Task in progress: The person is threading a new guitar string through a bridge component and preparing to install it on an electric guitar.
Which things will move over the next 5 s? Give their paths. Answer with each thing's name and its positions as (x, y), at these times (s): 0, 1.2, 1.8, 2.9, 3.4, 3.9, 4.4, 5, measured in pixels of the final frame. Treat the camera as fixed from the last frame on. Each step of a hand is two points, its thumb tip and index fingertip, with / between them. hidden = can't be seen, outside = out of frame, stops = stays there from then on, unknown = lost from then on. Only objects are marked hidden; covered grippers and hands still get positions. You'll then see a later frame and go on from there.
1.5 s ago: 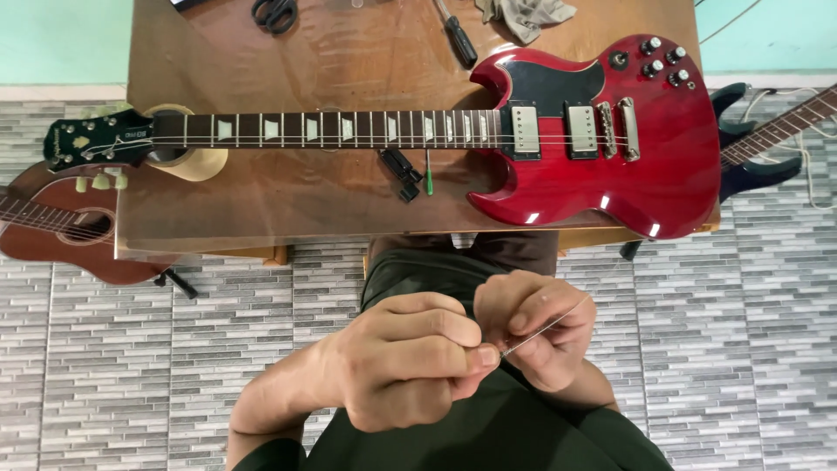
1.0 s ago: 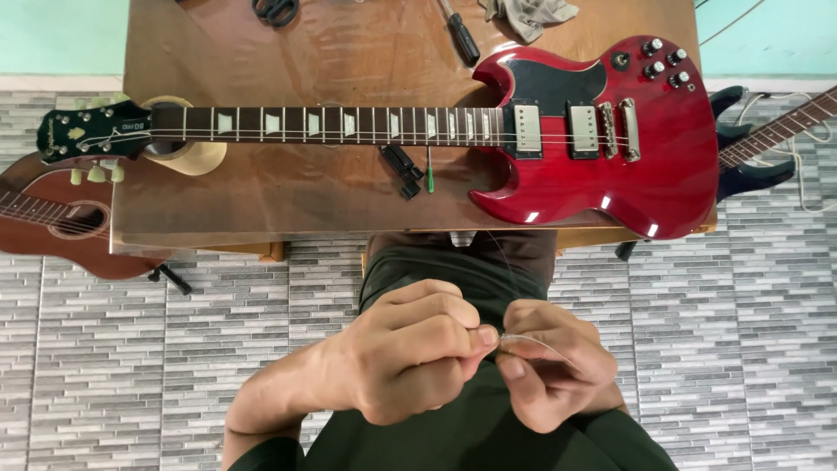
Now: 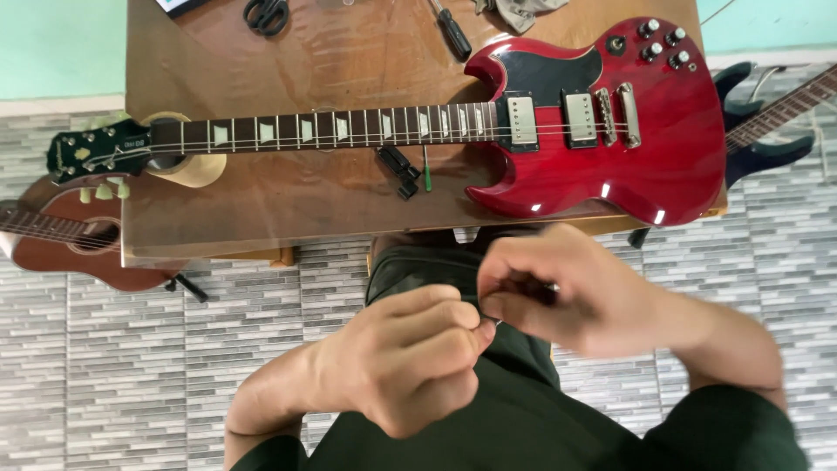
thin metal guitar string: (494, 319) (510, 263) (502, 298) (488, 259) (500, 266) (495, 258) (496, 311) (508, 299)
left hand: (478, 350)/(460, 364) (469, 296)/(435, 335) (488, 302)/(437, 322) (476, 282)/(454, 316) (468, 281)/(393, 310) (465, 268)/(401, 312) (486, 318)/(454, 345) (471, 312)/(401, 334)
right hand: (483, 310)/(498, 316) (487, 313)/(497, 305) (486, 283)/(484, 286) (500, 275)/(520, 286) (506, 282)/(546, 235) (493, 272)/(488, 272) (486, 303)/(503, 319) (492, 290)/(496, 255)

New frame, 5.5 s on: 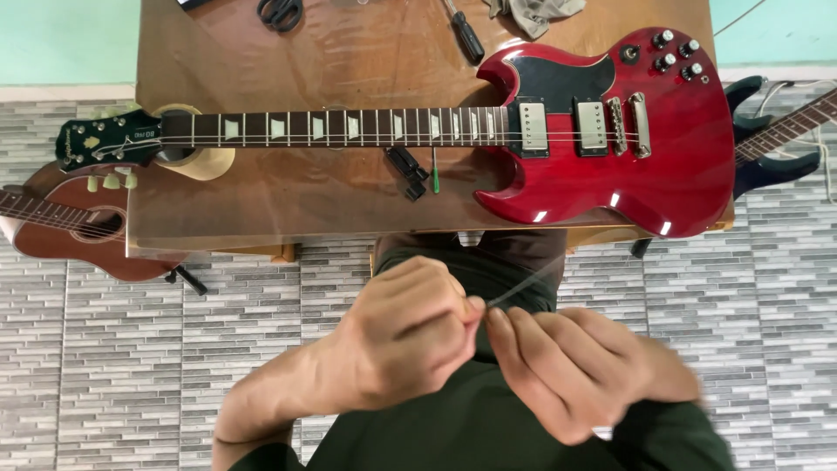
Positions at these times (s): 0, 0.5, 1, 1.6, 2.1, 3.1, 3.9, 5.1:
thin metal guitar string: (513, 290) (497, 327) (522, 300) (520, 290) (508, 331) (513, 243) (505, 296) (520, 275)
left hand: (481, 309)/(448, 336) (502, 334)/(456, 362) (486, 309)/(409, 332) (484, 307)/(431, 339) (499, 337)/(468, 353) (472, 267)/(424, 318) (489, 300)/(455, 315) (485, 276)/(439, 327)
right hand: (489, 322)/(499, 320) (490, 332)/(490, 341) (516, 313)/(513, 294) (501, 334)/(504, 317) (496, 321)/(509, 340) (494, 285)/(493, 280) (505, 280)/(499, 290) (509, 295)/(515, 291)

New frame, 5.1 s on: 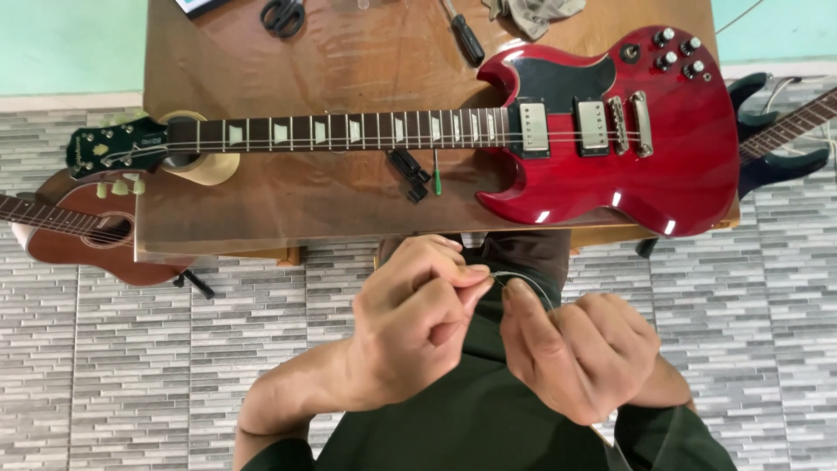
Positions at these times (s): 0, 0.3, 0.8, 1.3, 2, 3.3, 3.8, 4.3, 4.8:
thin metal guitar string: (517, 276) (532, 255) (489, 300) (508, 287) (498, 306) (506, 274) (503, 275) (488, 269) (481, 264)
left hand: (481, 277)/(435, 329) (493, 291)/(465, 327) (470, 333)/(487, 331) (482, 294)/(431, 328) (485, 308)/(453, 336) (475, 275)/(429, 297) (490, 285)/(456, 319) (456, 270)/(413, 302) (469, 270)/(428, 306)
right hand: (506, 296)/(512, 292) (512, 310)/(513, 300) (491, 299)/(494, 311) (507, 318)/(514, 293) (508, 315)/(506, 297) (506, 292)/(503, 294) (504, 260)/(503, 268) (518, 271)/(512, 247) (491, 270)/(494, 258)

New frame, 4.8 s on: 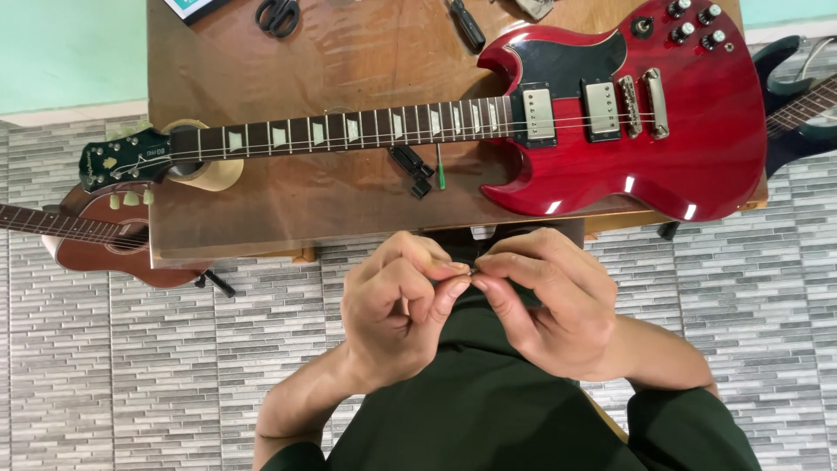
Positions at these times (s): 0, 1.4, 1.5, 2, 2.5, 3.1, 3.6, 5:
thin metal guitar string: (472, 272) (467, 270) (469, 269) (543, 308) (495, 298) (473, 308) (478, 297) (478, 285)
left hand: (460, 278)/(419, 316) (449, 267)/(391, 293) (450, 265)/(397, 293) (474, 303)/(458, 318) (472, 302)/(423, 339) (455, 318)/(442, 331) (466, 303)/(413, 339) (479, 292)/(470, 280)
right hand: (481, 278)/(485, 265) (470, 272)/(466, 277) (474, 278)/(472, 278) (484, 288)/(492, 300) (492, 312)/(512, 307) (495, 314)/(484, 299) (493, 308)/(490, 290) (494, 291)/(491, 274)

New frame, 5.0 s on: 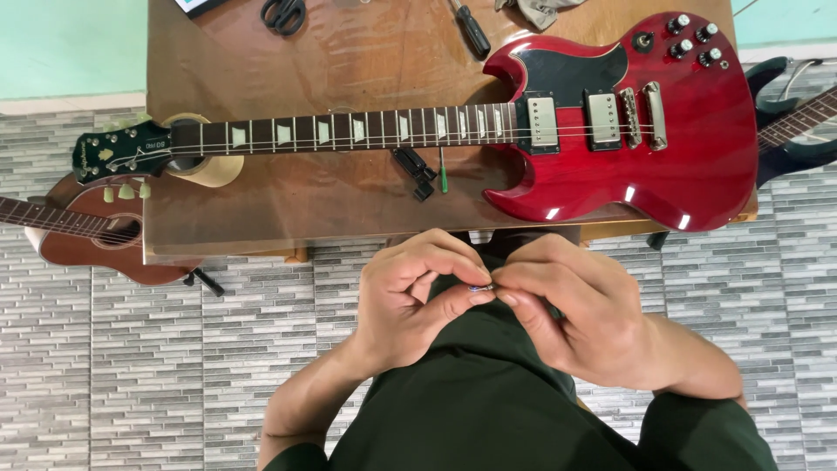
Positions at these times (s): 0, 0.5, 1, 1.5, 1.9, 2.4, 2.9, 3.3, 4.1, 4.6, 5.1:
thin metal guitar string: (489, 288) (485, 295) (484, 289) (481, 284) (480, 288) (477, 286) (469, 272) (481, 297) (476, 226) (551, 245) (552, 261)
left hand: (490, 295)/(481, 282) (484, 305)/(476, 292) (482, 297)/(474, 288) (478, 304)/(471, 285) (473, 301)/(473, 288) (466, 292)/(467, 281) (454, 273)/(458, 267) (492, 245)/(497, 236) (261, 189)/(250, 184) (386, 192)/(386, 187) (299, 223)/(301, 226)
right hand: (507, 294)/(503, 277) (503, 305)/(503, 291) (496, 291)/(505, 290) (497, 292)/(501, 294) (490, 288)/(501, 298) (496, 294)/(500, 280) (492, 302)/(489, 287) (540, 277)/(542, 236) (756, 202)/(765, 198) (809, 150)/(780, 147) (836, 157)/(822, 141)

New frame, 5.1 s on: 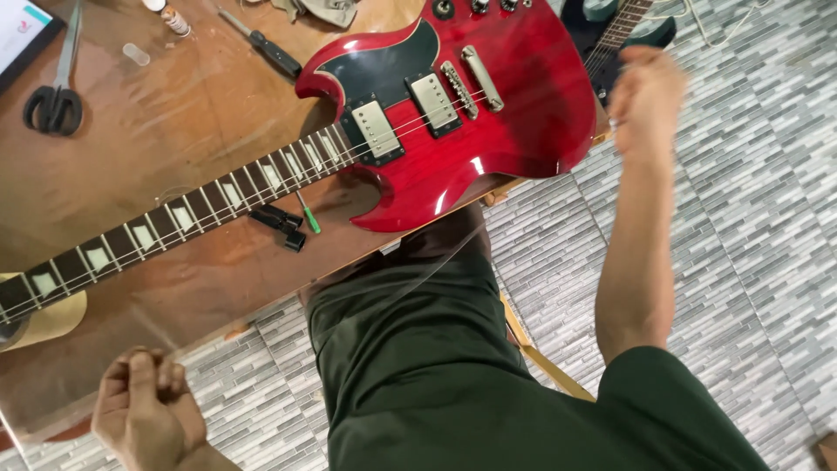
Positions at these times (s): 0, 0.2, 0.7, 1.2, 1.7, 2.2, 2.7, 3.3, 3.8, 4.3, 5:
thin metal guitar string: (429, 275) (438, 301) (435, 270) (406, 286) (400, 264) (439, 285) (417, 288) (407, 280) (418, 279) (420, 289) (427, 259)
left hand: (150, 351)/(151, 356) (295, 328)/(295, 320) (413, 283)/(417, 282) (388, 284)/(391, 283) (379, 268)/(383, 265) (430, 291)/(431, 284) (408, 289)/(412, 286) (403, 294)/(407, 296) (391, 305)/(396, 307) (411, 306)/(415, 304) (237, 334)/(233, 326)
right hand: (643, 66)/(627, 55) (551, 154)/(558, 127) (440, 275)/(429, 266) (417, 278)/(414, 274) (422, 257)/(409, 254) (437, 231)/(433, 226) (415, 286)/(406, 264) (422, 274)/(415, 276) (439, 282)/(436, 283) (425, 280)/(427, 274) (503, 72)/(503, 64)

